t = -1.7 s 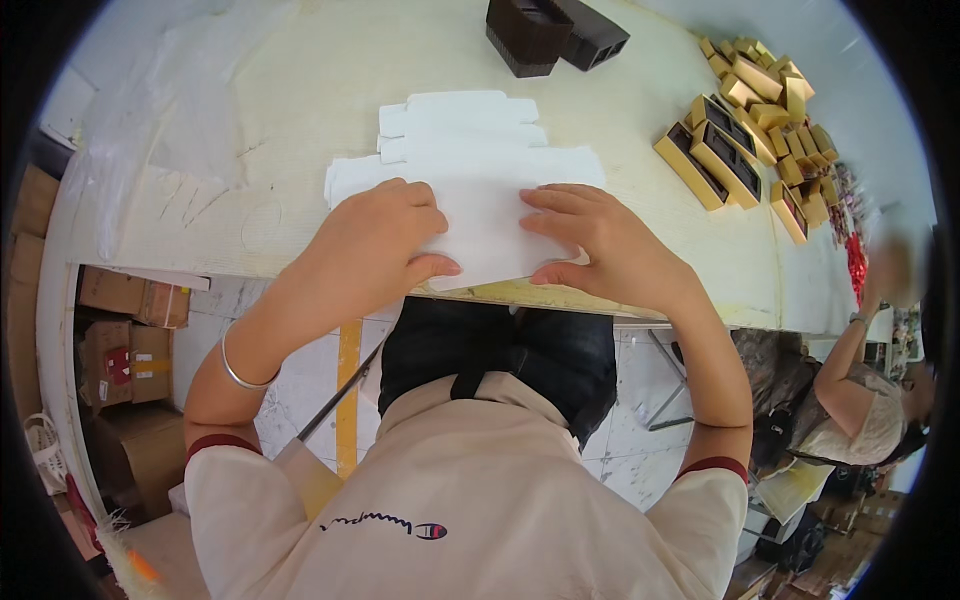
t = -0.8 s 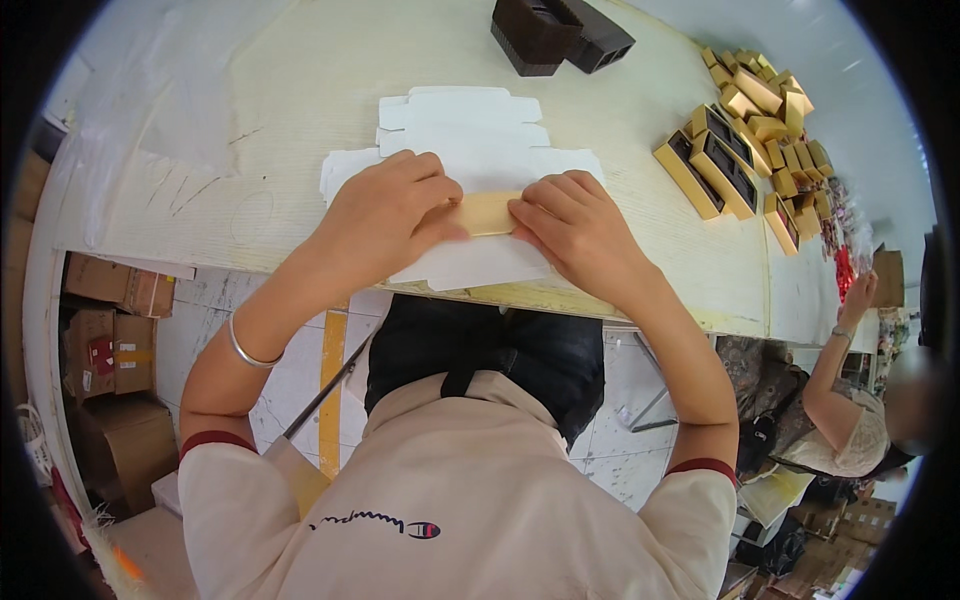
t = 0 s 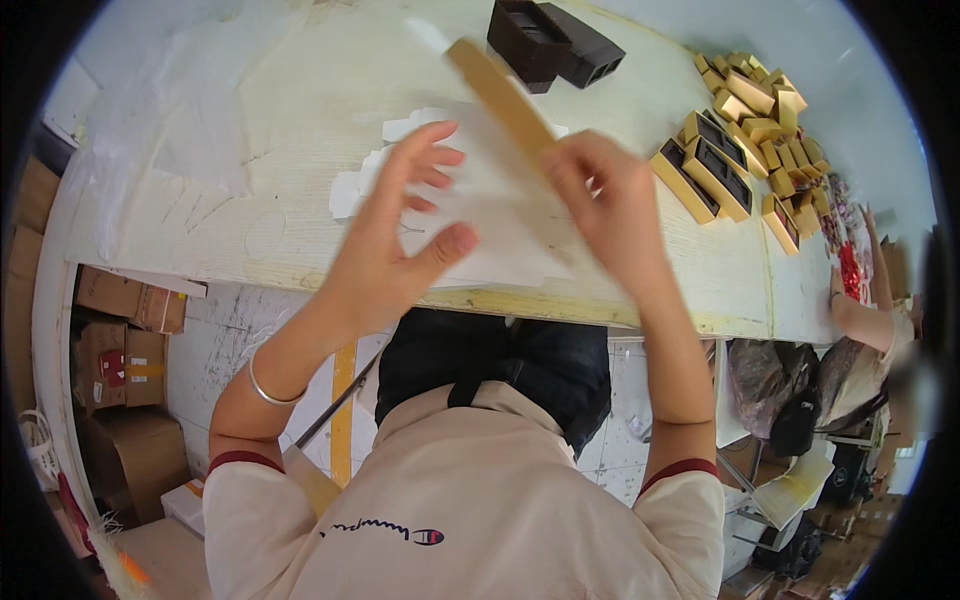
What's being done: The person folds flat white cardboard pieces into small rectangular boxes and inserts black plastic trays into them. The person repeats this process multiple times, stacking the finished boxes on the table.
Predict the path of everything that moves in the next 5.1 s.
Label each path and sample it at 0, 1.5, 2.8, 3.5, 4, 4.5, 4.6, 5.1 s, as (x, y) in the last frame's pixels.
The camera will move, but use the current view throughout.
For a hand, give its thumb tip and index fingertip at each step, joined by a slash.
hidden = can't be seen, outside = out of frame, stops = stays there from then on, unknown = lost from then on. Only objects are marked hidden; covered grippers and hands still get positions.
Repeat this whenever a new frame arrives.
gold and white cardboard box: (502, 157) (476, 196) (478, 236) (471, 218) (467, 199) (479, 203) (483, 204) (474, 218)
left hand: (484, 225)/(453, 135) (456, 241)/(458, 228) (441, 300)/(461, 257) (479, 271)/(462, 266) (479, 234)/(465, 226) (459, 261)/(452, 247) (440, 242)/(442, 220) (432, 246)/(450, 234)
right hand: (539, 180)/(549, 167) (506, 231)/(501, 218) (504, 283)/(512, 264) (507, 325)/(478, 266) (491, 248)/(493, 224) (500, 257)/(489, 233) (529, 226)/(517, 203) (557, 231)/(527, 198)

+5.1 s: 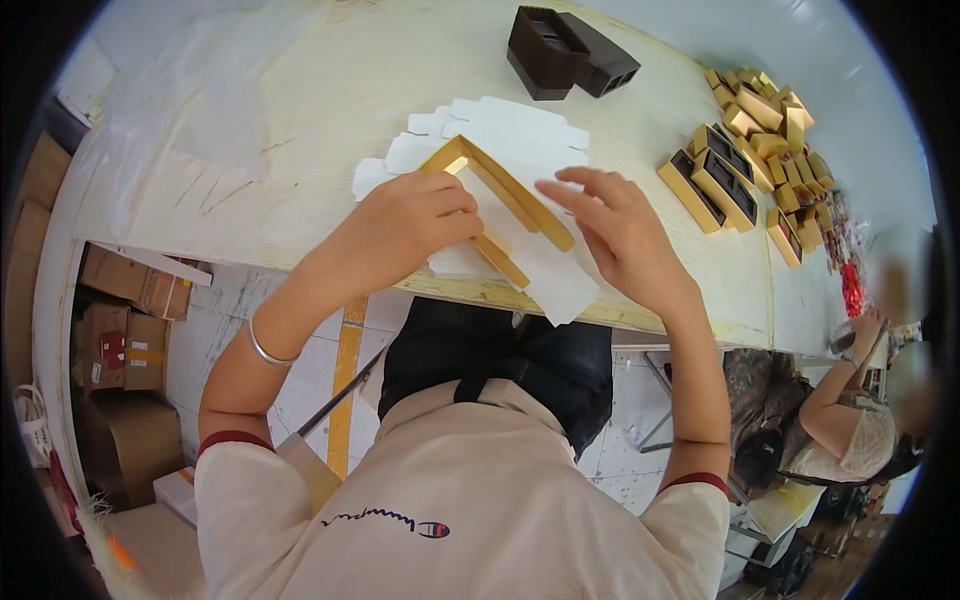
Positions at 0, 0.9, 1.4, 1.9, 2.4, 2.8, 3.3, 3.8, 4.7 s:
gold and white cardboard box: (492, 214) (487, 200) (486, 205) (482, 199) (477, 196) (490, 199) (488, 199) (485, 221) (488, 239)
black plastic tray: hidden hidden hidden hidden hidden (548, 27) (556, 23) (576, 226) (495, 213)
left hand: (450, 240)/(468, 229) (490, 274)/(504, 229) (492, 273)/(492, 264) (493, 243)/(481, 203) (477, 268)/(485, 224) (457, 236)/(471, 160) (458, 244)/(459, 167) (467, 252)/(476, 171) (456, 243)/(498, 158)
right hand: (570, 231)/(544, 198) (512, 267)/(519, 252) (542, 309)/(510, 270) (504, 256)/(506, 233) (515, 265)/(514, 260) (590, 93)/(571, 68) (572, 46)/(584, 41) (662, 214)/(641, 237) (551, 264)/(552, 222)

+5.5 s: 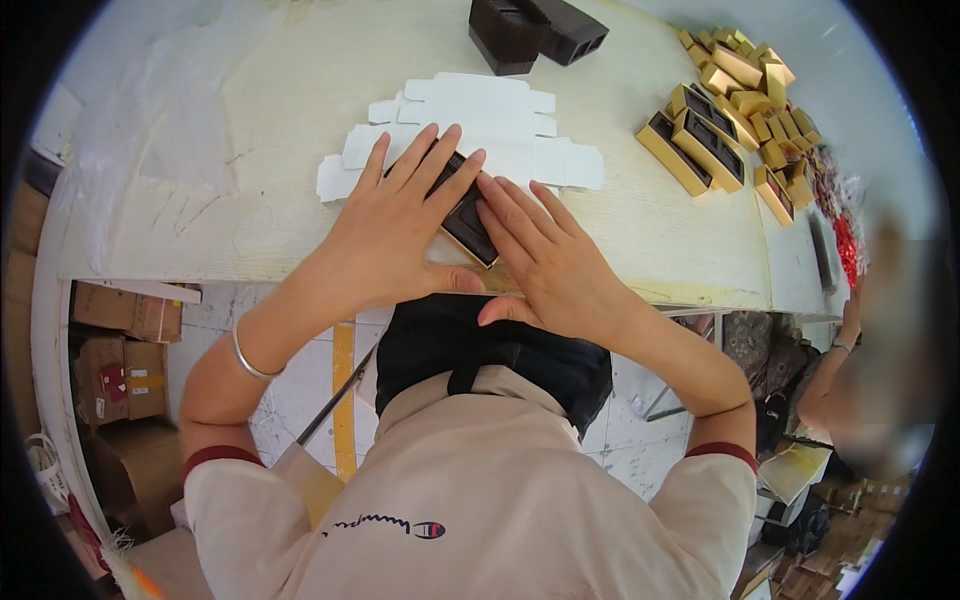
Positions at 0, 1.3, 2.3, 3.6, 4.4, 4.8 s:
gold and white cardboard box: (462, 219) (677, 179) (680, 189) stops
black plastic tray: (462, 207) (683, 171) (687, 180) stops
gold and white cardboard box: (480, 157) (480, 157) (462, 196) (467, 161) (478, 122) (444, 206)
left hand: (471, 273)/(478, 154) (600, 513)/(592, 504) (441, 278)/(438, 244) (446, 199)/(441, 190) (470, 139)/(468, 140) (460, 168)/(450, 138)
right hand: (478, 320)/(486, 212) (690, 209)/(707, 181) (499, 272)/(485, 233) (500, 199)/(503, 191) (472, 248)/(464, 189) (540, 255)/(535, 234)

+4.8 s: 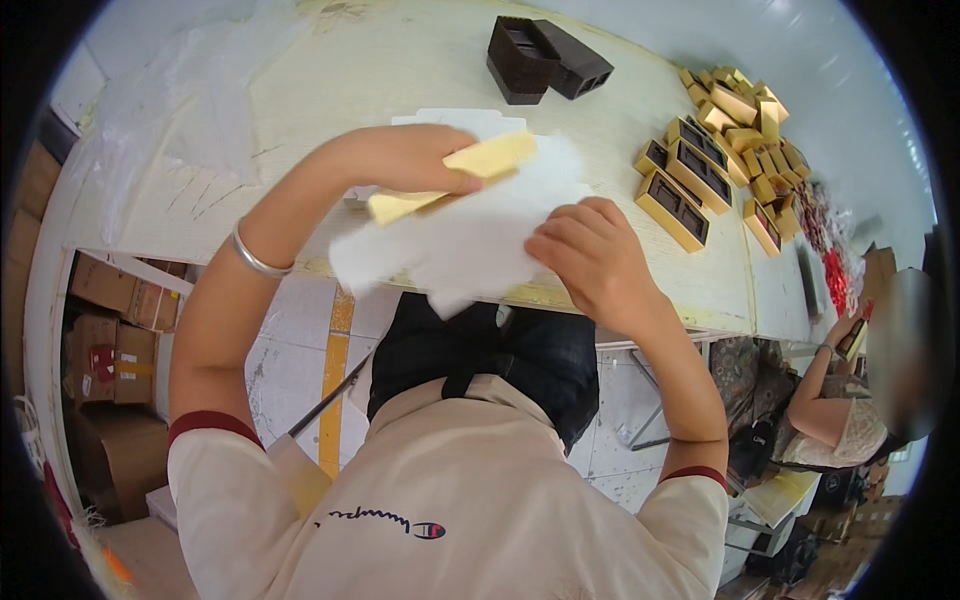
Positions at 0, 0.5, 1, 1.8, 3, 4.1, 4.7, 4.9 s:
gold and white cardboard box: (458, 217) (477, 182) (475, 179) (481, 182) (474, 208) (474, 199) (493, 169) (461, 192)
left hand: (477, 183)/(469, 156) (460, 254)/(467, 221) (450, 214)/(455, 212) (434, 175)/(464, 132) (472, 256)/(464, 253) (449, 250)/(446, 240) (429, 207)/(468, 175) (459, 263)/(479, 226)
right hand: (542, 265)/(538, 245) (503, 236)/(499, 202) (496, 223)/(502, 217) (540, 217)/(516, 198) (507, 313)/(482, 268) (486, 264)/(494, 254) (538, 214)/(540, 202) (505, 259)/(494, 238)

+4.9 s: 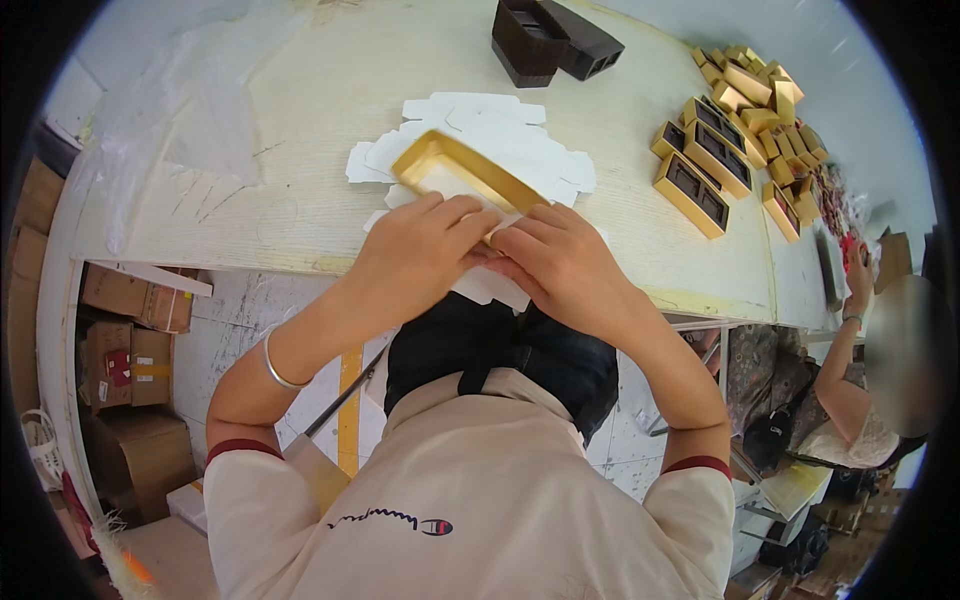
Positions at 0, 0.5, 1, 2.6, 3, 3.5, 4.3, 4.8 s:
gold and white cardboard box: (468, 183) (486, 196) (472, 194) (470, 191) (475, 188) (472, 192) (470, 192) (461, 184)
black plastic tray: (530, 21) (530, 21) (530, 21) (530, 21) (530, 21) (530, 21) (540, 20) (551, 165)
left hand: (470, 258)/(488, 218) (465, 262)/(464, 244) (470, 256)/(471, 250) (468, 247)/(451, 244) (470, 245)/(452, 241) (496, 269)/(457, 240) (435, 231)/(433, 152) (448, 223)/(438, 137)
right hand: (518, 252)/(506, 231) (522, 258)/(526, 242) (534, 318)/(506, 257) (466, 151)/(468, 140) (492, 157)/(486, 150) (476, 157)/(476, 152) (561, 19)/(567, 17) (635, 133)/(602, 143)

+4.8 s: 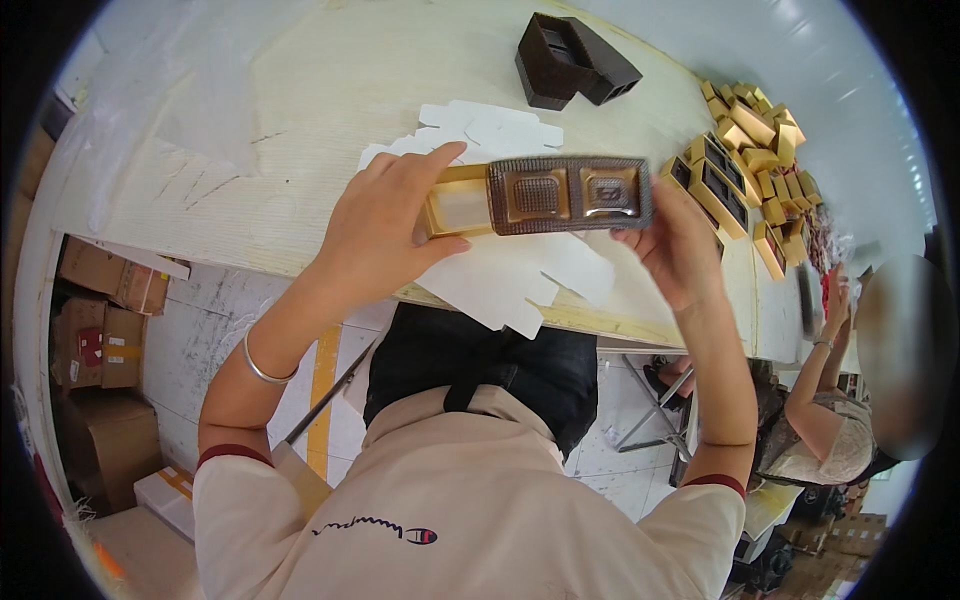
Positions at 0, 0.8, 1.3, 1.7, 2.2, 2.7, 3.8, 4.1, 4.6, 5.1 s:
gold and white cardboard box: (477, 202) (511, 227) (492, 244) (490, 240) (490, 250) (490, 249) (498, 239) (512, 236) (526, 230) (685, 215)
black plastic tray: (570, 195) (519, 210) (504, 230) (501, 226) (498, 239) (496, 241) (501, 228) (516, 223) (536, 222) (692, 211)
left hand: (458, 240)/(460, 151) (458, 258)/(485, 175) (468, 278)/(501, 176) (459, 273)/(500, 168) (466, 294)/(499, 170) (459, 285)/(499, 176) (492, 258)/(493, 175) (462, 203)/(490, 166) (455, 205)/(471, 159) (483, 294)/(477, 210)
right hand: (655, 173)/(620, 178) (601, 221)/(590, 164) (560, 278)/(543, 239) (544, 285)/(532, 251) (530, 293)/(505, 264) (538, 289)/(518, 256) (535, 290)/(550, 246) (527, 250)/(531, 216) (538, 274)/(539, 222) (684, 236)/(696, 208)

